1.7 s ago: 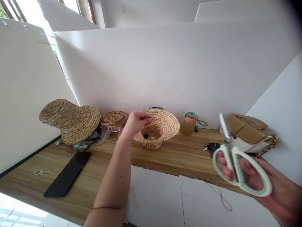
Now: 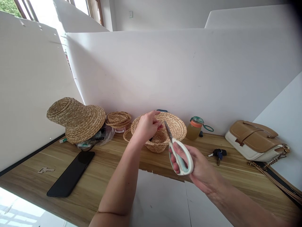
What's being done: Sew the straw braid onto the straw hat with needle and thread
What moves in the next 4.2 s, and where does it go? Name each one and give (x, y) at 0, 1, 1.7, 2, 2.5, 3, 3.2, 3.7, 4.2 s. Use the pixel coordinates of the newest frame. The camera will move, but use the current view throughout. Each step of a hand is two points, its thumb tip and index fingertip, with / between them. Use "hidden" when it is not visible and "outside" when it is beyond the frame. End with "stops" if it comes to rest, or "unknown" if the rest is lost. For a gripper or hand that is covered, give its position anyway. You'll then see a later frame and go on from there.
white and green scissors: (175, 148) (263, 194) outside stops
thin sewing thread: hidden (227, 195) (225, 189) (229, 190) (234, 193) (233, 191) stops
metal sewing needle: hidden hidden (198, 150) (220, 154) (229, 153) (219, 156) stops
left hand: (161, 124)/(161, 113) (160, 123)/(160, 124) (194, 153)/(196, 156) (204, 152)/(197, 154) (212, 154)/(204, 159) (218, 153)/(213, 161) (217, 154)/(212, 161) (218, 157)/(211, 162) (214, 162)/(210, 161)
right hand: (171, 145)/(173, 153) (249, 180)/(255, 183) (200, 148)/(200, 156) (219, 145)/(217, 151) (224, 153)/(212, 144) (221, 154)/(218, 162) (222, 154)/(220, 161) stops

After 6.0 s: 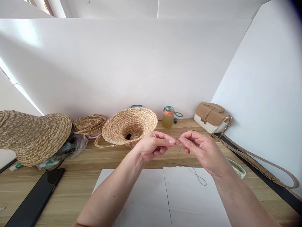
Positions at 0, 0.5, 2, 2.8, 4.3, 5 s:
thin sewing thread: (189, 168) (174, 162) (203, 174) (203, 172) (186, 163) (182, 162)
metal sewing needle: (179, 140) (173, 144) (180, 147) (181, 144) (186, 140) (187, 139)
left hand: (177, 142)/(175, 144) (175, 139)/(175, 141) (181, 155)/(178, 156) (184, 155)/(174, 152) (180, 142)/(170, 139) (173, 145)/(175, 148)
right hand: (180, 139)/(181, 143) (174, 145)/(175, 152) (181, 144)/(184, 152) (182, 142)/(182, 150) (192, 139)/(194, 145) (190, 137)/(193, 143)

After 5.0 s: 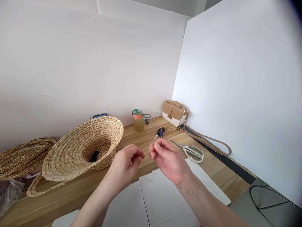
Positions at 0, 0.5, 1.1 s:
thin sewing thread: (151, 175) (151, 174) (151, 185)
metal sewing needle: (152, 148) (152, 151) (172, 146)
left hand: (141, 157)/(144, 160) (139, 156)/(142, 159) (130, 181)/(131, 188)
right hand: (155, 144)/(158, 150) (155, 148)/(158, 155) (174, 149)/(174, 150)

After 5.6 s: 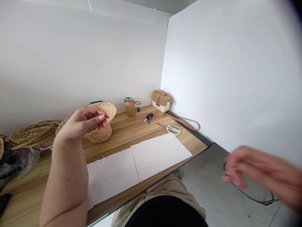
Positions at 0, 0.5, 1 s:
left hand: (105, 118)/(106, 118) (72, 113)/(72, 111) (112, 151)/(121, 142)

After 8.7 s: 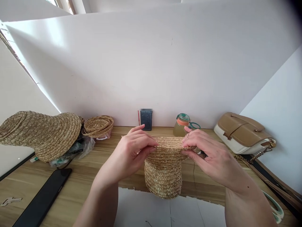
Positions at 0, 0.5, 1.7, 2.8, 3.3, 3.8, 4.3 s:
unfinished straw hat with loose braid: (164, 163) (161, 146) (162, 145) (170, 179) (170, 181) (171, 182) (172, 184)
thin sewing thread: (195, 192) (194, 202) (196, 208) (201, 218) (200, 218) (201, 217) (202, 220)
left hand: (153, 147)/(159, 148) (155, 166)/(159, 175) (162, 178)/(156, 179) (156, 146)/(159, 149) (158, 144)/(158, 152) (161, 143)/(167, 142) (166, 147)/(168, 152)
right hand: (185, 151)/(184, 152) (190, 161)/(187, 167) (193, 168)/(189, 170) (179, 145)/(183, 148) (178, 146)/(179, 145) (177, 146)/(178, 148) (177, 147)/(178, 149)

